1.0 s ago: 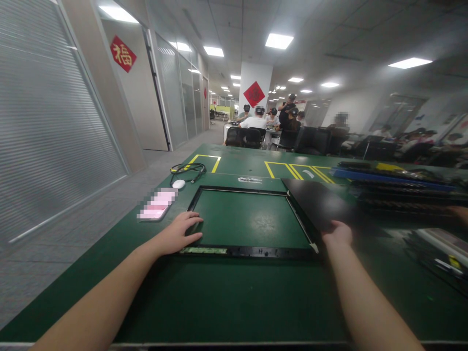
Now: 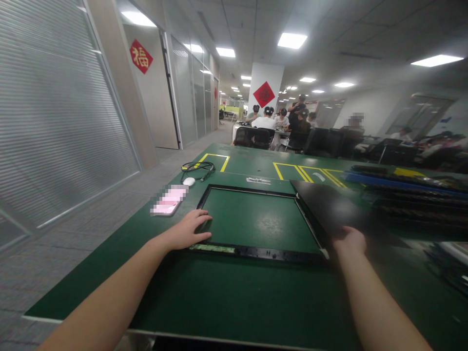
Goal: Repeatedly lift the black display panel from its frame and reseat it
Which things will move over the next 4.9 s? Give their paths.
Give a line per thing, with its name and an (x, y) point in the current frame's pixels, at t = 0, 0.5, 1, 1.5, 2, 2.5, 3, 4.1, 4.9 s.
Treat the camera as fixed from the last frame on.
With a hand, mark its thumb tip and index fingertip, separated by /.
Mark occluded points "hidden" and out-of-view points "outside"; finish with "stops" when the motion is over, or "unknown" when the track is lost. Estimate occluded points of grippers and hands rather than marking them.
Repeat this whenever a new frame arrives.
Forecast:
black display panel: (342, 212) (341, 212) (325, 198) (273, 201) (255, 205) (247, 201) (248, 203) (251, 207) (253, 212)
left hand: (211, 234)/(214, 220) (211, 233)/(214, 220) (211, 218)/(213, 209) (188, 194)/(206, 200) (181, 201)/(187, 192) (182, 203)/(189, 187) (187, 206)/(196, 189) (196, 214)/(198, 197) (197, 219)/(200, 205)
right hand: (340, 228)/(348, 226) (345, 225)/(350, 222) (346, 214)/(348, 209) (336, 213)/(335, 208) (314, 217)/(313, 210) (313, 218)/(311, 209) (313, 218)/(313, 212) (315, 217)/(317, 214) (312, 222)/(310, 218)

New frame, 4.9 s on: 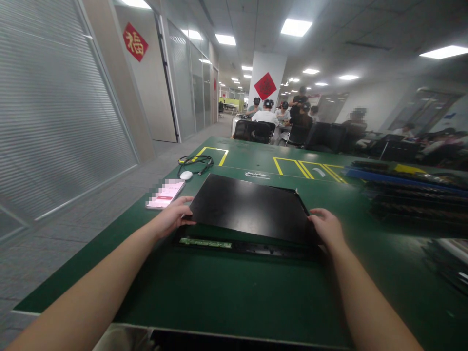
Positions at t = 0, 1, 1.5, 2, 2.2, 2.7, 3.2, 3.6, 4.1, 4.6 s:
left hand: (194, 214)/(197, 200) (200, 211)/(202, 197) (199, 211)/(203, 199) (199, 211)/(203, 199) (199, 211)/(204, 200) (198, 212)/(200, 203) (198, 216)/(198, 209) stops

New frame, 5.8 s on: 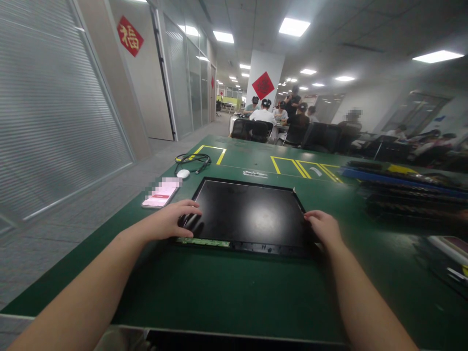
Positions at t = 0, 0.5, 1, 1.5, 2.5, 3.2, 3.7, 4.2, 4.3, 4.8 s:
left hand: (192, 234)/(202, 217) (189, 234)/(203, 217) (189, 233)/(204, 218) (190, 231)/(202, 222) (191, 209)/(198, 204) (191, 208)/(199, 206) (196, 230)/(201, 205) (193, 231)/(203, 216) (192, 231)/(203, 217) (196, 223)/(200, 211)

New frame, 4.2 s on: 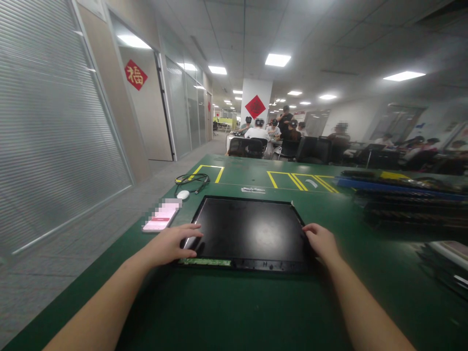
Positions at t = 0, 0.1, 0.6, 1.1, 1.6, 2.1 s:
left hand: (193, 254)/(204, 237) (193, 254)/(203, 238) (196, 245)/(200, 231) (193, 232)/(196, 223) (192, 226)/(194, 215) (191, 222)/(190, 215)

